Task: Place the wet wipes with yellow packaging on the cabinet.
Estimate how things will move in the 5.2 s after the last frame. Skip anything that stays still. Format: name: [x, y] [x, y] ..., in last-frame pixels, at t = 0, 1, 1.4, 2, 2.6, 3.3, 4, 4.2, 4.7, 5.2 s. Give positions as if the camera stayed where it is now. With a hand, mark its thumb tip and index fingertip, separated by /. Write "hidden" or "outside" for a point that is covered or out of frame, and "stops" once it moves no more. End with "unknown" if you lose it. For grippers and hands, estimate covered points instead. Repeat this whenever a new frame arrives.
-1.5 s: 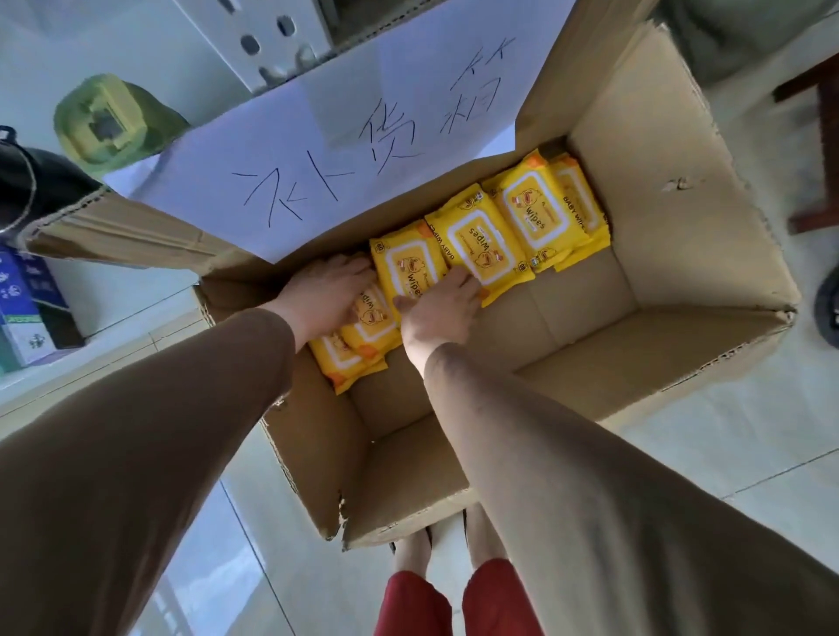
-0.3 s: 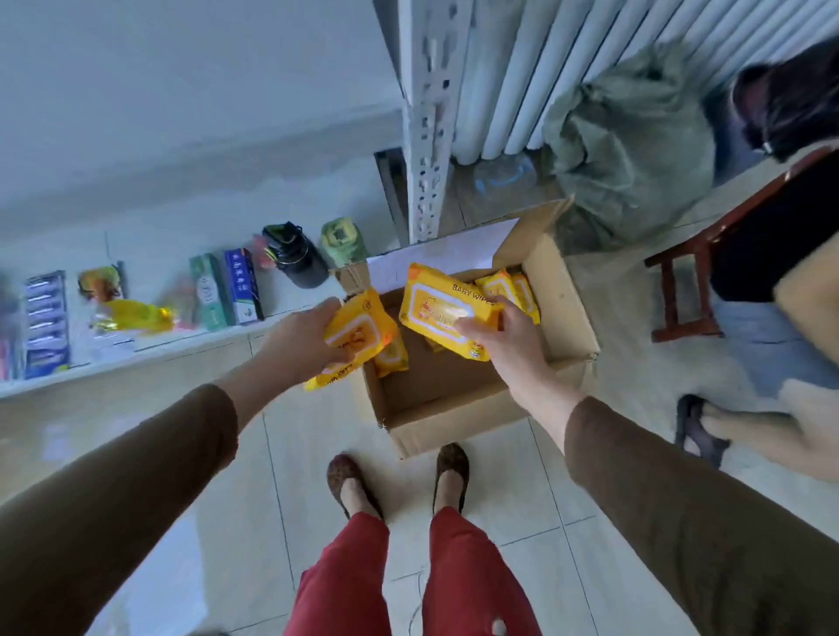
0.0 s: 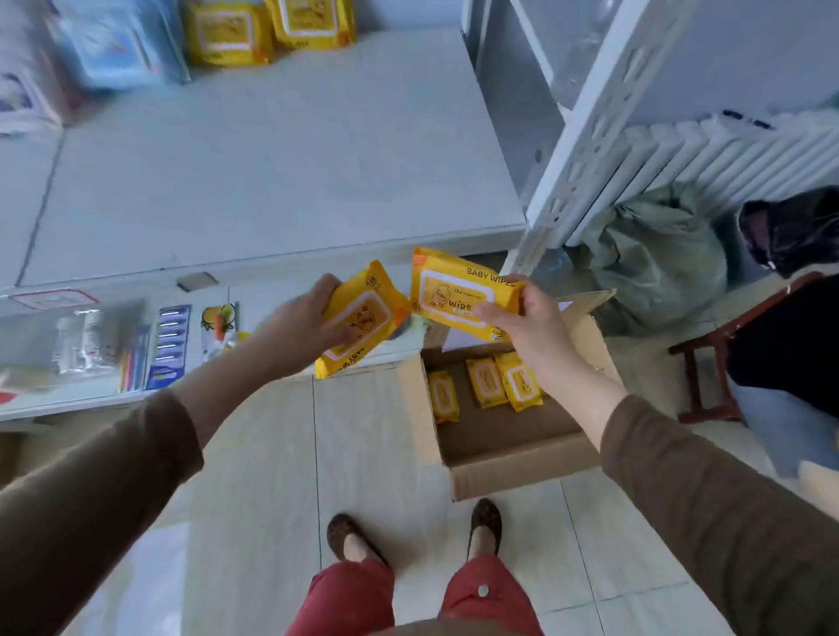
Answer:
yellow wet wipes pack: [358, 319] [230, 68] [230, 51] [236, 63] [234, 37] [233, 38] stops
yellow wet wipes pack: [463, 296] [318, 38] [315, 19] [317, 32] stops
left hand: [354, 329]/[343, 304] [225, 72]/[221, 50] [227, 45]/[227, 16] [236, 75]/[250, 39] [248, 34]/[231, 12] [239, 49]/[218, 12] [246, 68]/[233, 29] [280, 125]/[272, 88] [413, 310]/[422, 282] [468, 402]/[476, 384]
right hand: [473, 308]/[487, 291] [335, 45]/[345, 34] [334, 26]/[336, 12] [334, 43]/[342, 31] [324, 35]/[343, 34] [319, 32]/[342, 32] [337, 85]/[355, 69] [351, 125]/[362, 107] [507, 309]/[499, 302] [563, 402]/[567, 391]

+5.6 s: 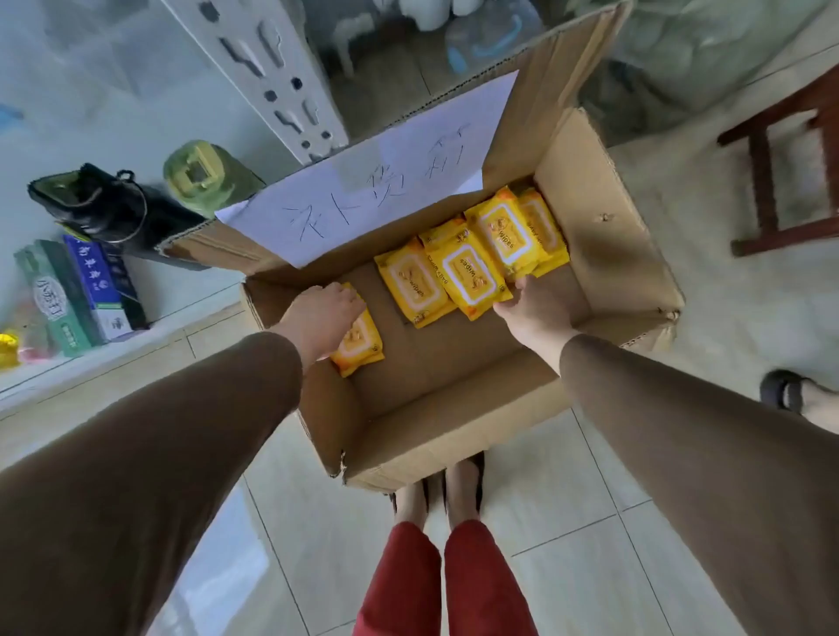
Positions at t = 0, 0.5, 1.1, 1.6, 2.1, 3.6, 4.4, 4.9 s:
yellow wet wipes pack: [468, 273] [466, 274] [455, 291] hidden hidden hidden hidden hidden
left hand: [333, 321]/[357, 306] [351, 330]/[382, 306] [343, 357]/[337, 326] unknown
right hand: [496, 300]/[517, 286] [458, 288]/[501, 271] [455, 332]/[472, 309] unknown

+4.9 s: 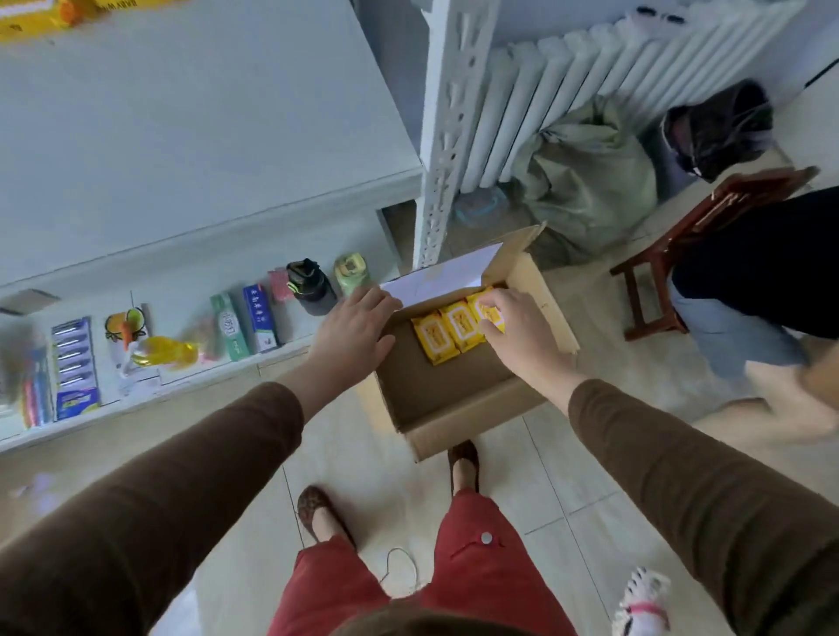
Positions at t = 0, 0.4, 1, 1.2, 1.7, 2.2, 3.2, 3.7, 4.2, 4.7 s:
yellow wet wipes pack: [435, 337] [435, 337] [439, 341] [438, 343] [436, 354] [316, 337] outside outside stops
yellow wet wipes pack: [463, 325] [463, 325] [463, 325] [463, 321] [484, 327] [390, 291] outside outside stops
left hand: [392, 337]/[397, 305] [439, 346]/[445, 326] [430, 331]/[443, 324] [429, 337]/[440, 323] [428, 358]/[427, 344] [306, 356]/[300, 330] outside [6, 6]/outside [8, 11]/outside [226, 220]/[226, 167]
right hand: [483, 321]/[481, 306] [500, 346]/[506, 336] [466, 335]/[470, 345] [461, 325]/[466, 338] [479, 331]/[484, 328] [401, 305]/[408, 288] outside outside [145, 0]/outside [324, 223]/[324, 201]

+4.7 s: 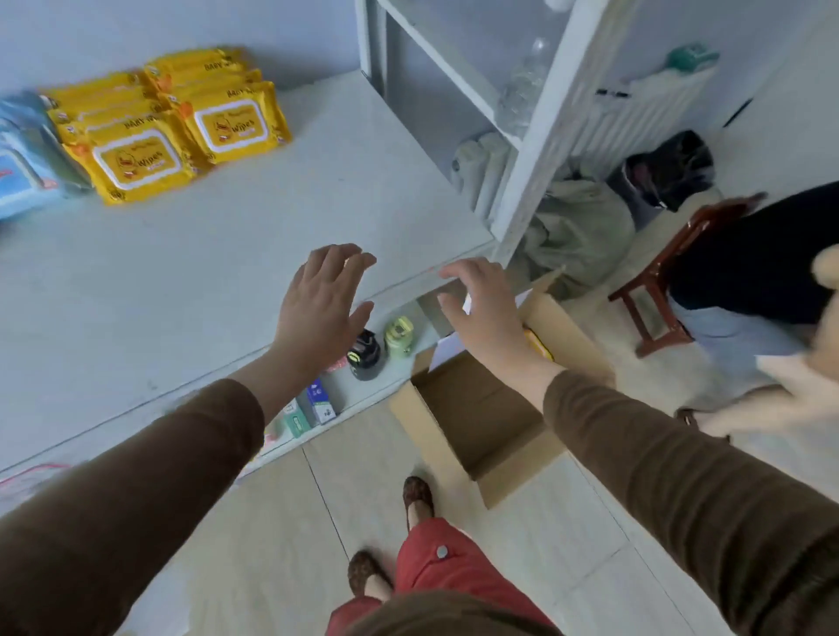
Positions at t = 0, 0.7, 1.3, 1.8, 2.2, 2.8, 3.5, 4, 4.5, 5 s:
yellow wet wipes pack: [519, 354] [519, 354] [521, 360] [506, 379] [514, 374] [377, 375] [173, 208] [168, 172] [163, 174] [174, 174]
yellow wet wipes pack: [536, 348] [536, 348] [537, 349] [527, 347] [552, 346] [456, 326] [265, 145] [250, 135] [250, 138] [239, 133]
left hand: [367, 305]/[367, 263] [535, 367]/[538, 348] [512, 358]/[530, 341] [501, 379]/[501, 369] [511, 377]/[505, 366] [371, 399]/[366, 364] [164, 214]/[145, 183] [160, 166]/[135, 129] [153, 167]/[119, 137] [171, 189]/[123, 105]
right hand: [447, 296]/[443, 278] [590, 359]/[591, 355] [542, 359]/[543, 362] [529, 345]/[532, 355] [554, 348]/[561, 343] [469, 342]/[476, 317] [272, 149]/[276, 129] [252, 128]/[273, 116] [250, 140]/[279, 122] [255, 164]/[200, 83]

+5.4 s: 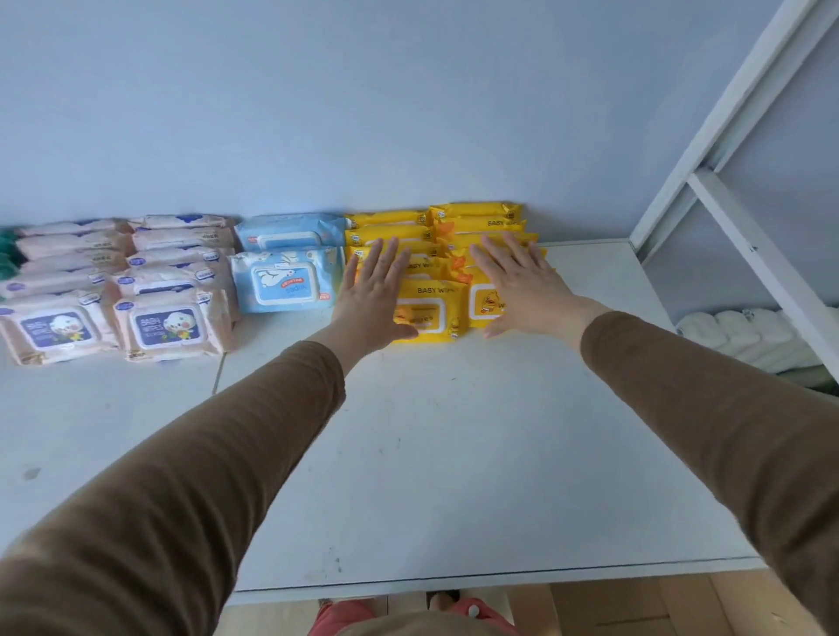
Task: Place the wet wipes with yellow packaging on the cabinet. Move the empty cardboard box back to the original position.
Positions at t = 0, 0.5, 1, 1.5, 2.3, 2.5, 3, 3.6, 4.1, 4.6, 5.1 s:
left hand: [417, 329]/[406, 246] [197, 339]/[183, 275] [189, 327]/[174, 264] [63, 349]/[42, 284] outside outside outside [51, 374]/[68, 335] outside outside outside
right hand: [483, 330]/[476, 243] [304, 309]/[313, 250] [275, 300]/[296, 251] [174, 346]/[237, 294] outside outside outside [122, 415]/[138, 387] outside outside outside

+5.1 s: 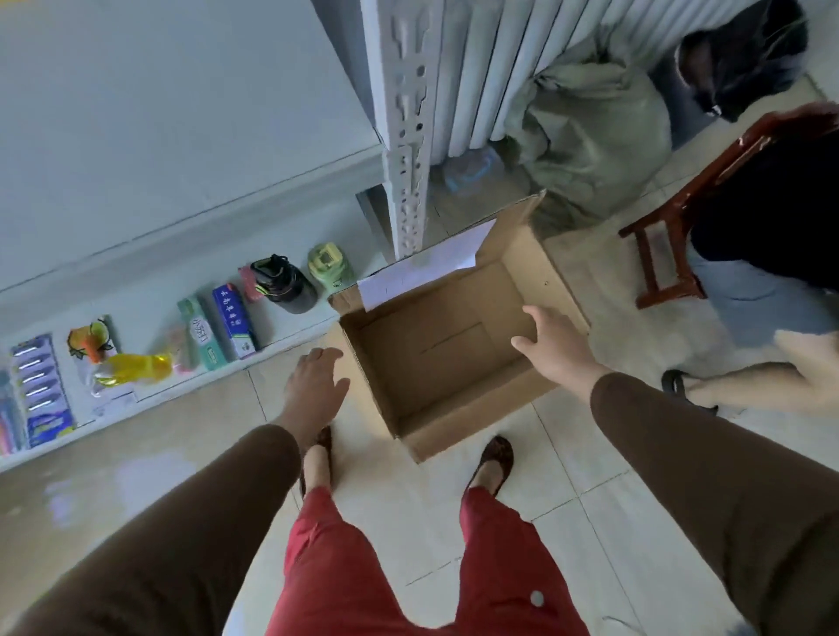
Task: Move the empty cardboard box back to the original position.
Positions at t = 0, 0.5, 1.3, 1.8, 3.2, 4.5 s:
cardboard box with paper label: [448, 334] [455, 332] [426, 416] [231, 588] outside outside
left hand: [345, 378]/[340, 353] [382, 386]/[351, 372] [323, 506]/[318, 503] outside outside outside
right hand: [515, 336]/[527, 307] [551, 294]/[564, 268] [534, 363]/[530, 372] [300, 510]/[316, 502] outside outside

